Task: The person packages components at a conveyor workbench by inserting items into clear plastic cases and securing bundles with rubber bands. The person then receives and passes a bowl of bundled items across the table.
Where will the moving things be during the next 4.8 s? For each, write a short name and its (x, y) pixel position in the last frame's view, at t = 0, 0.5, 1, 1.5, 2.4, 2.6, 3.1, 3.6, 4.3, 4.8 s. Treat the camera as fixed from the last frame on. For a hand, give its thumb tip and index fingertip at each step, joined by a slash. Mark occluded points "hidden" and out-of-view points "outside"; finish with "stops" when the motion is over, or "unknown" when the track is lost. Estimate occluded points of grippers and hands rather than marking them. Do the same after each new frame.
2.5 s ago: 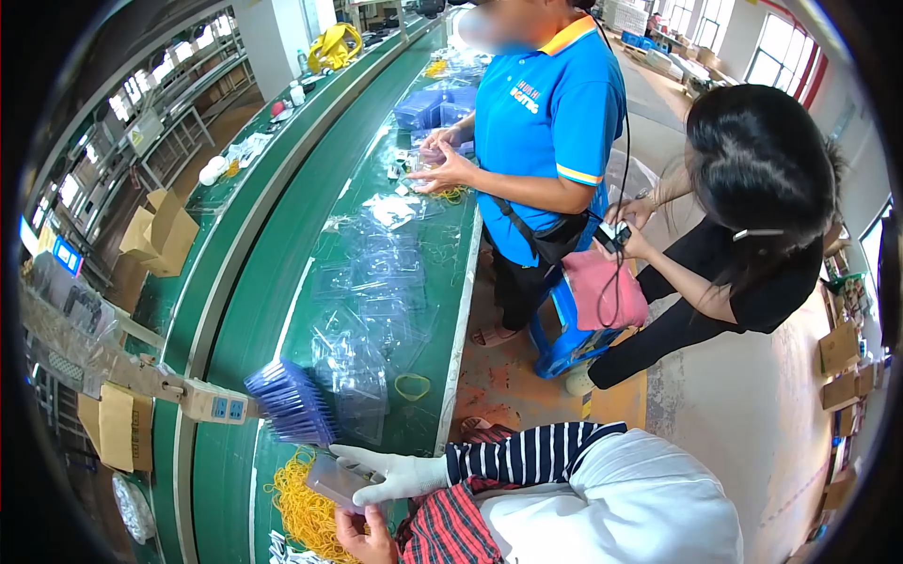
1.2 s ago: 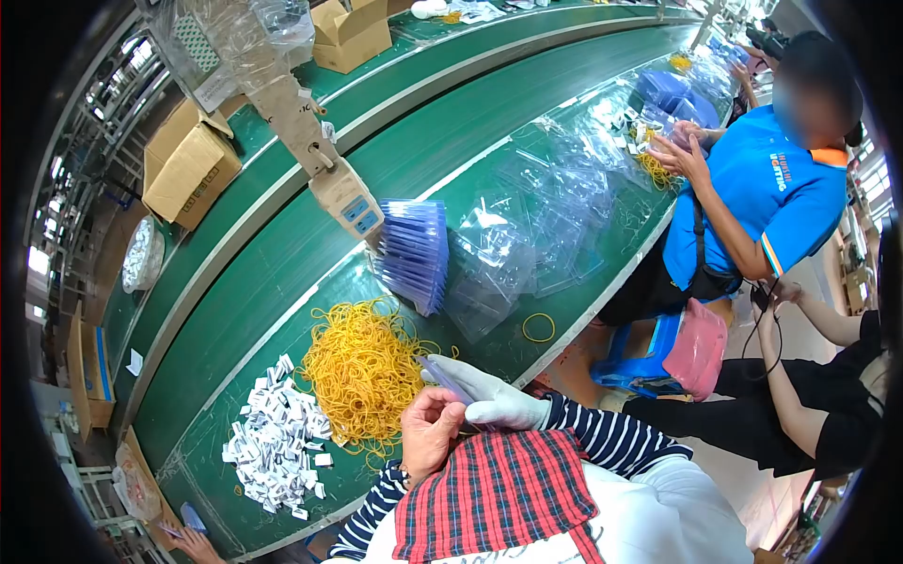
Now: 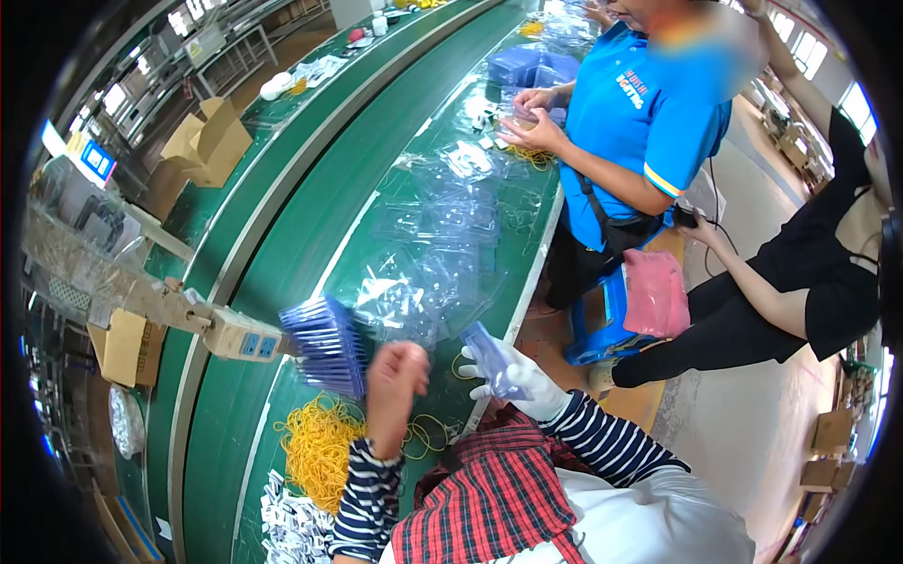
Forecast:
stack of clear plastic cases: (492, 361) (423, 419) (458, 410) (502, 373) (476, 423) (485, 421) (512, 284) (493, 261) (536, 316) (535, 318)
left hand: (414, 351)/(415, 349) (435, 427)/(432, 431) (428, 418)/(431, 425) (386, 327)/(384, 322) (477, 435)/(481, 435) (484, 433)/(487, 438) (408, 326)/(413, 328) (483, 271)/(483, 275) (539, 322)/(547, 325) (541, 329)/(545, 327)
right hand: (509, 369)/(474, 338) (439, 443)/(413, 398) (465, 396)/(433, 384) (504, 373)/(484, 350) (488, 444)/(463, 405) (495, 444)/(474, 408) (527, 263)/(479, 278) (506, 266)/(469, 251) (544, 331)/(515, 314) (540, 332)/(514, 313)

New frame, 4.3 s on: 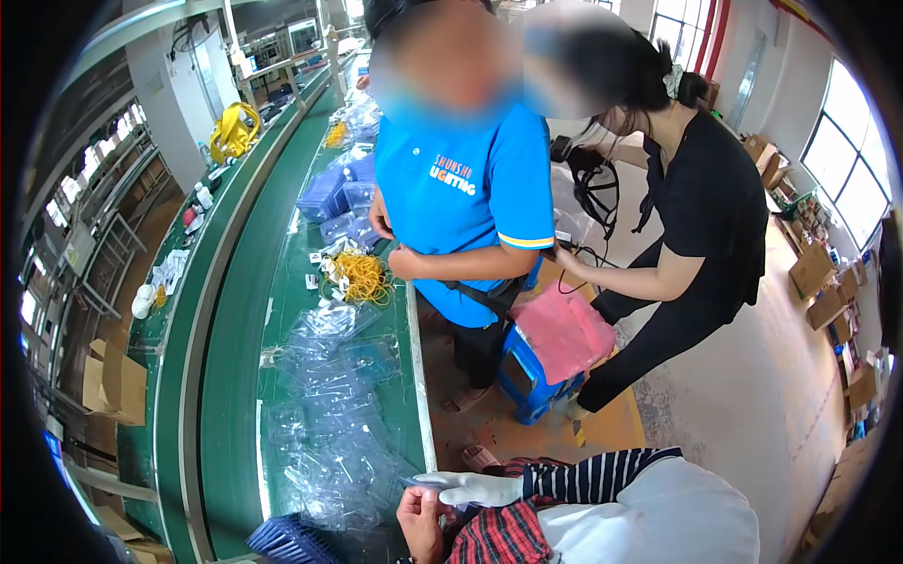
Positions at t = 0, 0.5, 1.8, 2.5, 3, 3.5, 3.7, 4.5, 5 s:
stack of clear plastic cases: (427, 485) (426, 491) (442, 496) (459, 465) (450, 468) (430, 479) (424, 491) (437, 475) (433, 461)
clear plastic case: hidden hidden hidden hidden (310, 458) (421, 491) (423, 494) hidden hidden
left hand: (430, 494)/(441, 489) (433, 502)/(437, 495) (451, 512)/(446, 513) (358, 505)/(370, 502) (299, 482)/(300, 477) (411, 492)/(416, 495) (426, 495)/(431, 500) (402, 499)/(418, 501) (316, 483)/(319, 478)
right hand: (439, 498)/(414, 483) (434, 503)/(412, 484) (450, 516)/(419, 490) (468, 448)/(435, 460) (461, 445)/(425, 466) (447, 480)/(417, 466) (444, 512)/(413, 477) (442, 468)/(415, 457) (442, 456)/(413, 452)

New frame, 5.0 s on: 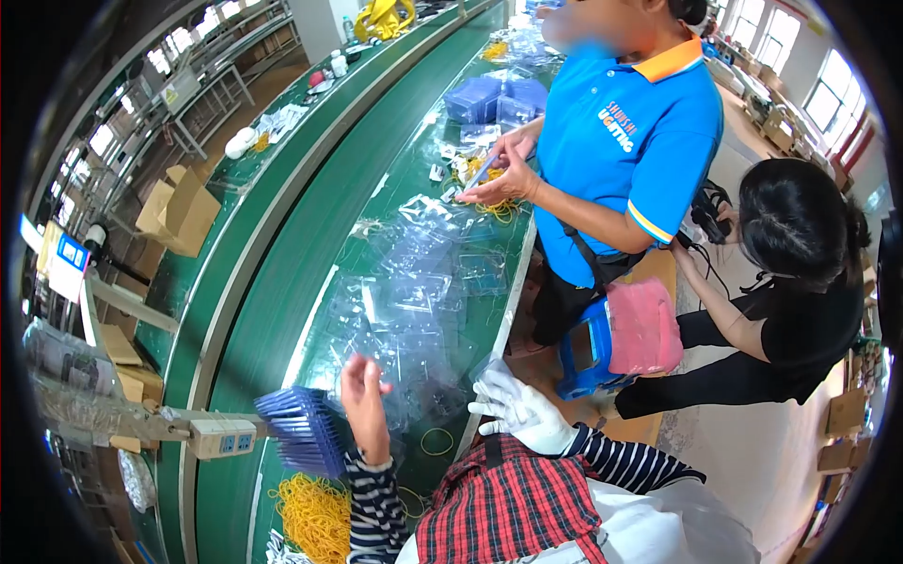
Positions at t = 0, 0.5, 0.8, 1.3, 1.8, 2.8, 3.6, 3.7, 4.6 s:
stack of clear plastic cases: (504, 392) (476, 431) (483, 427) (494, 417) (513, 392) hidden hidden hidden (313, 465)
left hand: (374, 369)/(378, 365) (462, 436)/(477, 442) (476, 435)/(492, 436) (453, 429)/(453, 414) (378, 359)/(391, 361) (397, 468)/(397, 470) (317, 479)/(328, 479) (319, 480)/(332, 481) (334, 498)/(331, 488)
right hand: (519, 391)/(486, 376) (483, 457)/(460, 414) (485, 450)/(460, 418) (510, 400)/(482, 390) (538, 384)/(491, 392) (439, 448)/(437, 452) (404, 417)/(404, 429) (402, 419)/(402, 434) (407, 460)/(413, 470)

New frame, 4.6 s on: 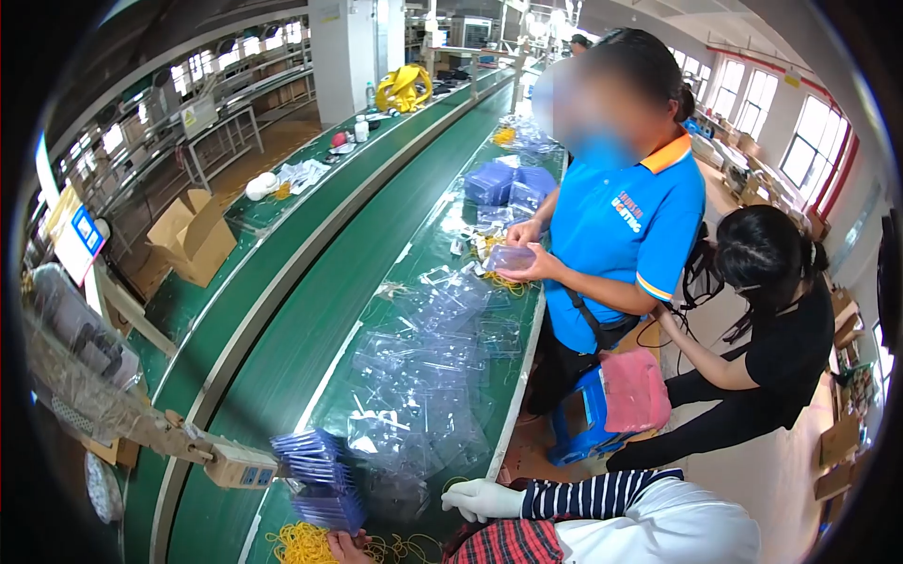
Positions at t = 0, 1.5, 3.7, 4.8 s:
stack of clear plastic cases: (330, 509) hidden (347, 524) (347, 524)
row of bluish plastic cases: (313, 462) (312, 466) (310, 429) (310, 429)
left hand: (353, 542)/(349, 533) (338, 524)/(341, 520) unknown
right hand: (444, 498)/(445, 510) (357, 529)/(343, 516) unknown

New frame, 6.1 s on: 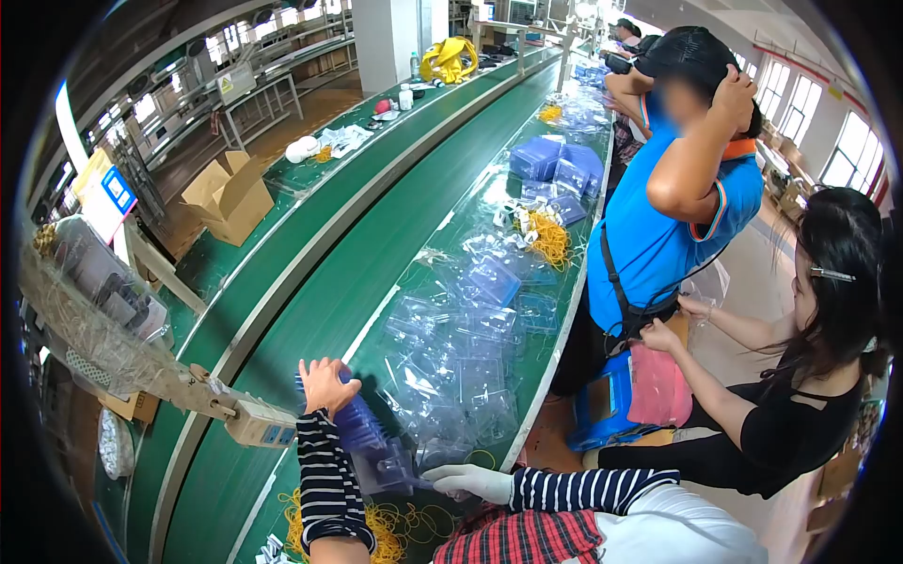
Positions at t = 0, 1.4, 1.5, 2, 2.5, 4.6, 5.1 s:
stack of clear plastic cases: (440, 482) (439, 473) (440, 475) (439, 472) (442, 474) hidden (503, 463)
left hand: (354, 385)/(344, 373) (441, 482)/(440, 476) stops
right hand: (437, 484)/(425, 479) (465, 502)/(438, 462) (465, 503)/(438, 464) (462, 499)/(442, 462) (458, 498)/(438, 463) unknown

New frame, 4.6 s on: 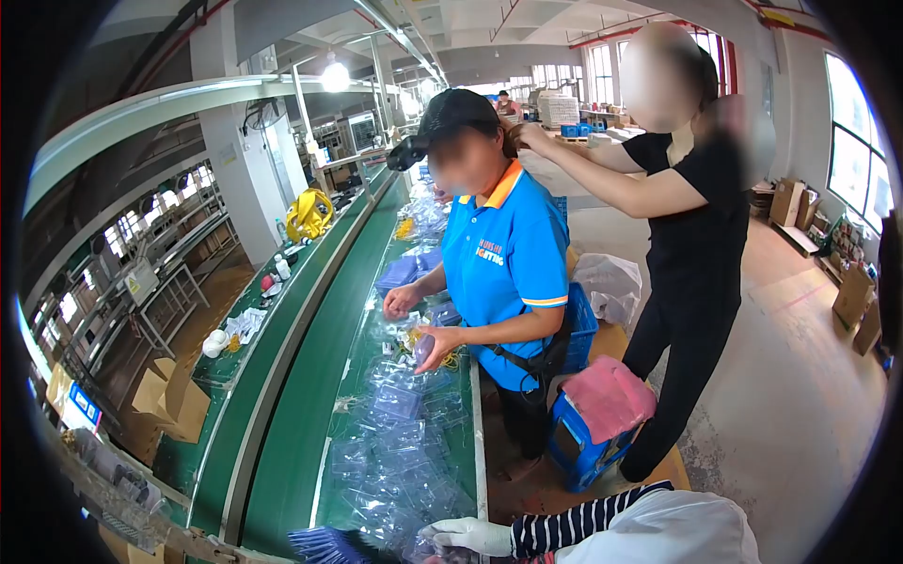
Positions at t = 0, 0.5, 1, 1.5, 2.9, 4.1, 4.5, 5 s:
stack of clear plastic cases: hidden (452, 535) (426, 528) (440, 541) (471, 491) outside outside (429, 562)
clear plastic case: hidden (459, 551) (428, 534) (440, 543) hidden hidden hidden hidden

